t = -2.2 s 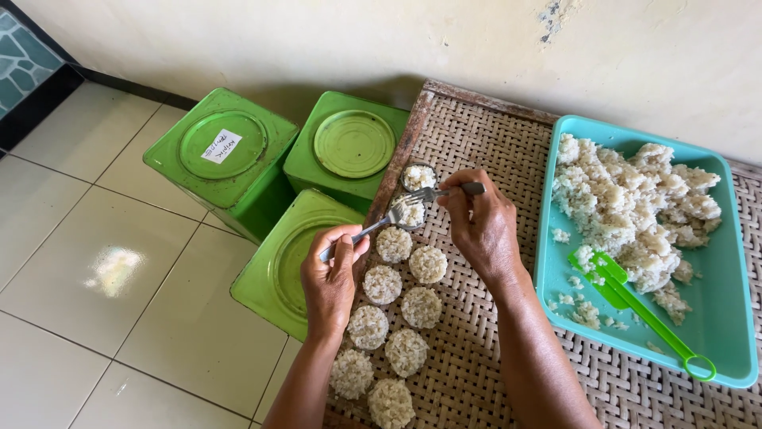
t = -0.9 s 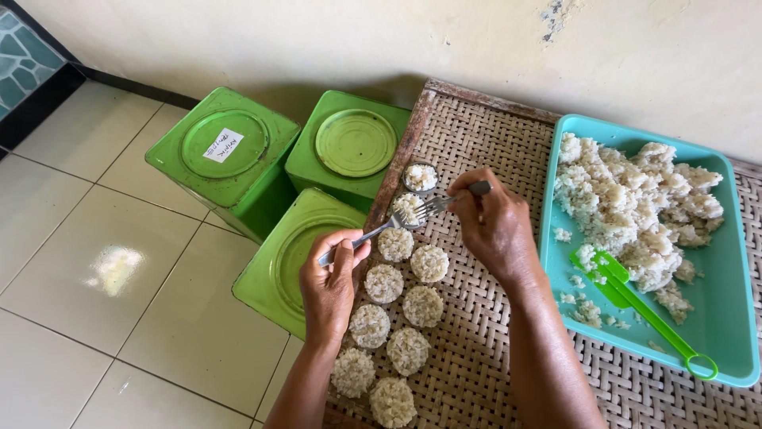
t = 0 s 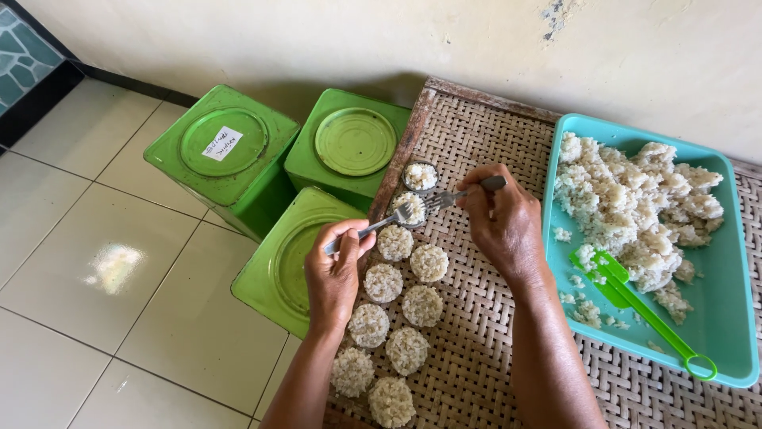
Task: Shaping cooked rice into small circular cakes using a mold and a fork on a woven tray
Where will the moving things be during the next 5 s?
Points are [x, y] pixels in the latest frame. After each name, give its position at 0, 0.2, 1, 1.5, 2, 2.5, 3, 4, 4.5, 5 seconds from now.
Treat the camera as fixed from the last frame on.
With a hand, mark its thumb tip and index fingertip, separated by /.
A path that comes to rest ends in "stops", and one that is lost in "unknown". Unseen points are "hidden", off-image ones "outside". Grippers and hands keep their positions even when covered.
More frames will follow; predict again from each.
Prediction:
light silver fork: [369, 229] [369, 229] [392, 190] [399, 185] [396, 184] [396, 186] [384, 180] [387, 181] [390, 177] [391, 191]
darker metal fork: [462, 192] [455, 196] [471, 175] [475, 172] [474, 173] [473, 173] [478, 173] [464, 175] [467, 175] [473, 179]
left hand: [353, 233]/[363, 223] [352, 234]/[362, 226] [378, 193]/[386, 184] [385, 191]/[393, 181] [381, 188]/[390, 178] [381, 189]/[391, 182] [367, 190]/[373, 179] [369, 187]/[379, 178] [379, 180]/[386, 171] [375, 194]/[383, 187]
right hand: [477, 189]/[466, 184] [469, 193]/[458, 189] [481, 177]/[470, 173] [491, 173]/[480, 169] [495, 173]/[484, 170] [493, 174]/[481, 170] [496, 174]/[485, 169] [469, 175]/[462, 173] [474, 176]/[465, 172] [487, 178]/[474, 178]

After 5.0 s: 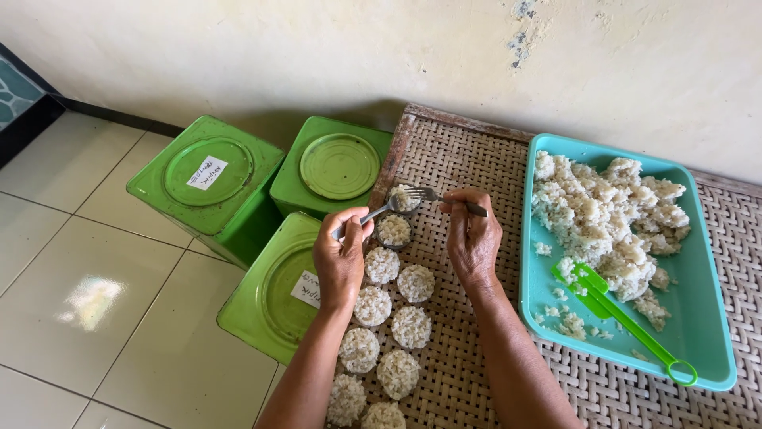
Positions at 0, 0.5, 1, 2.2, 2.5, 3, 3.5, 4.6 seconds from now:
light silver fork: [371, 214] [372, 220] [368, 203] [367, 220] [358, 213] [354, 210] [362, 209] [361, 207]
left hand: [356, 219]/[364, 211] [354, 226]/[363, 218] [358, 207]/[364, 197] [348, 226]/[355, 216] [343, 221]/[351, 210] [336, 219]/[343, 209] [349, 213]/[355, 203] [344, 214]/[351, 202]
right hand: [462, 200]/[450, 200] [467, 201]/[455, 199] [472, 199]/[461, 195] [461, 204]/[447, 204] [465, 199]/[454, 198] [447, 203]/[441, 201] [464, 198]/[456, 199] [445, 203]/[438, 202]

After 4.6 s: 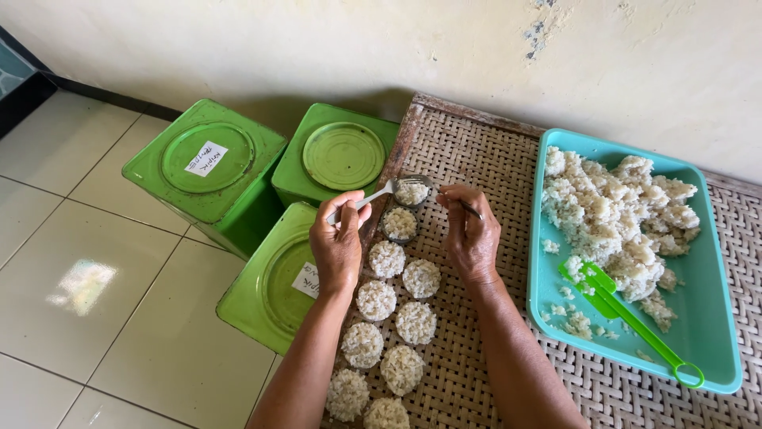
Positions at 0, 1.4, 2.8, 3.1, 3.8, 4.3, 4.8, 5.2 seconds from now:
light silver fork: [369, 198] [378, 210] [371, 209] [358, 209] [344, 254] [313, 268] [296, 263] [307, 265]
darker metal fork: [452, 197] [460, 201] [451, 200] [470, 201] [363, 231] [306, 285] [392, 224] [355, 219]
left hand: [352, 204]/[359, 193] [361, 213]/[369, 203] [353, 216]/[360, 205] [339, 215]/[346, 204] [359, 244]/[357, 206] [335, 265]/[334, 247] [287, 263]/[286, 239] [298, 263]/[304, 243]
right hand: [456, 196]/[448, 195] [475, 198]/[464, 198] [464, 198]/[456, 197] [489, 197]/[481, 195] [384, 246]/[368, 247] [315, 300]/[272, 293] [404, 220]/[396, 212] [354, 197]/[349, 191]

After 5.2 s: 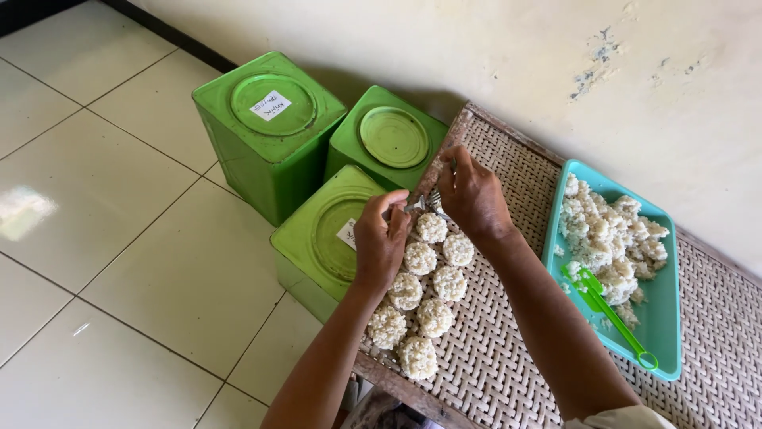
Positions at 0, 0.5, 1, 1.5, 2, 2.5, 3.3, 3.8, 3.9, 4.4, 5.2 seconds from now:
light silver fork: [405, 210] [396, 204] [407, 208] [413, 208] [420, 207] [409, 205] [423, 209] [425, 206] [425, 207] [427, 203] [431, 205]
darker metal fork: [443, 185] [450, 185] [472, 182] [487, 177] [404, 213] [388, 210] [400, 215] [402, 212] [403, 213] stops
metal ring mold: [446, 206] [446, 206] [446, 206] [446, 206] [446, 204] [446, 202] [485, 220] [474, 222] stops
metal ring mold: [460, 180] [460, 180] [460, 180] [460, 180] [460, 180] [460, 180] [460, 180] [460, 180] [460, 180] [460, 176] [488, 180]
left hand: [398, 207]/[406, 192] [386, 204]/[394, 188] [391, 208]/[401, 192] [401, 208]/[408, 188] [409, 207]/[414, 196] [392, 200]/[401, 195] [406, 205]/[414, 200] [407, 203]/[416, 197] [408, 203]/[418, 197] [411, 201]/[420, 195] [415, 202]/[423, 195]
right hand: [449, 166]/[446, 161] [462, 155]/[455, 153] [488, 161]/[485, 160] [506, 174]/[501, 168] [445, 218]/[428, 177] [459, 215]/[432, 175] [488, 238]/[479, 186] [491, 219]/[472, 186] [492, 210]/[475, 179] [447, 176]/[460, 152] [475, 181]/[492, 158]

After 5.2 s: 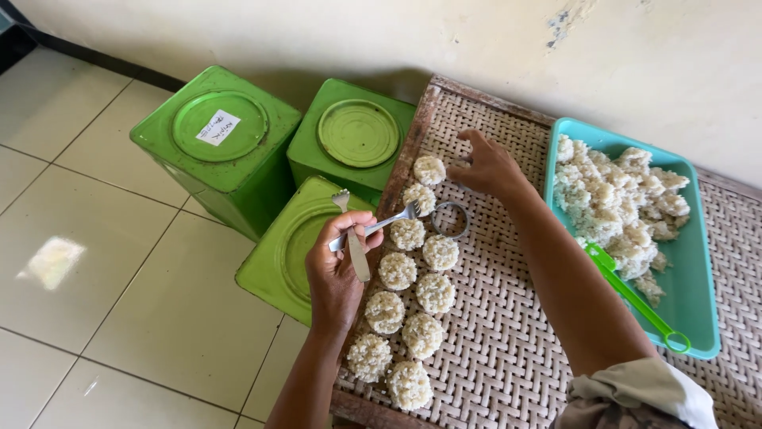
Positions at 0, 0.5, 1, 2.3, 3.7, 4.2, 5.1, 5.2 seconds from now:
light silver fork: [379, 225] [412, 236] [483, 269] [497, 284] [461, 260] [432, 247] [468, 252] [472, 257]
darker metal fork: [354, 238] [382, 250] [448, 280] [467, 294] [428, 272] [410, 252] [445, 257] [449, 264]
metal ring mold: [460, 167] [466, 191] stops
green plastic tongs: [635, 299] [635, 299] [620, 298] [661, 271] [620, 268] [518, 229] [700, 281] [725, 290]
small clump of cooked rice: hidden hidden hidden hidden [567, 232] [467, 209] [460, 222] [460, 222]
left hand: [358, 227]/[368, 216] [390, 237]/[398, 226] [464, 275]/[470, 261] [484, 289]/[488, 274] [441, 261]/[448, 247] [420, 247]/[427, 231] [456, 250]/[461, 241] [461, 259]/[465, 247]
right hand: [445, 171]/[461, 140] [484, 178]/[479, 151] [640, 304]/[644, 308] [666, 275]/[656, 265] [640, 276]/[622, 259] [529, 235]/[518, 225] [722, 305]/[713, 286] [742, 314]/[737, 294]

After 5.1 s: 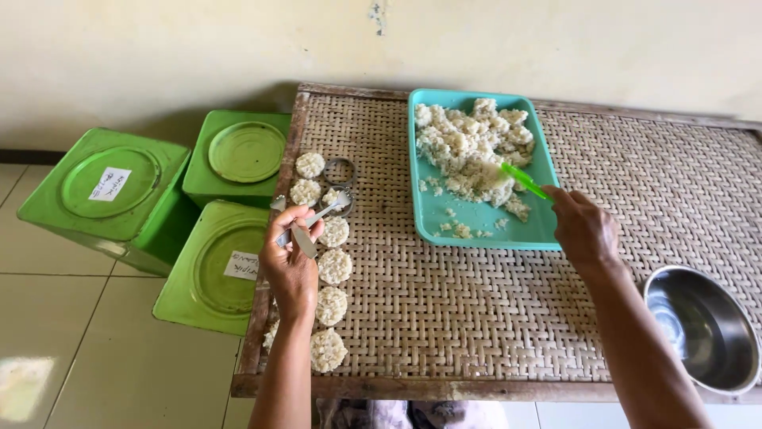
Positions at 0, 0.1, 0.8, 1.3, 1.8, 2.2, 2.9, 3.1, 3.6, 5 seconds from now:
light silver fork: [316, 218] [317, 221] [319, 224] [316, 225] [312, 223] [313, 224] [284, 212] [277, 213] [273, 214] hidden
darker metal fork: [296, 229] [297, 233] [299, 236] [296, 236] [292, 236] [294, 236] [262, 228] [258, 227] [254, 226] [339, 215]
green plastic tongs: [535, 188] [552, 189] [517, 217] [535, 211] [474, 219] [479, 229] [427, 173] [390, 164] [361, 164] [482, 208]
small clump of cooked rice: hidden hidden hidden hidden [430, 216] [432, 226] [382, 160] [349, 155] [338, 170] [342, 176]
left hand: [303, 220]/[307, 211] [305, 225]/[308, 214] [303, 225]/[306, 212] [300, 224]/[305, 214] [298, 224]/[302, 212] [298, 224]/[303, 212] [266, 216]/[270, 201] [259, 215]/[264, 203] [257, 215]/[261, 203] [353, 218]/[356, 201]
right hand: [557, 202]/[547, 189] [571, 204]/[562, 189] [530, 223]/[517, 211] [557, 217]/[546, 207] [489, 220]/[477, 215] [489, 226]/[473, 225] [442, 172]/[431, 167] [401, 162]/[393, 159] [379, 163]/[373, 159] [345, 236]/[332, 210]

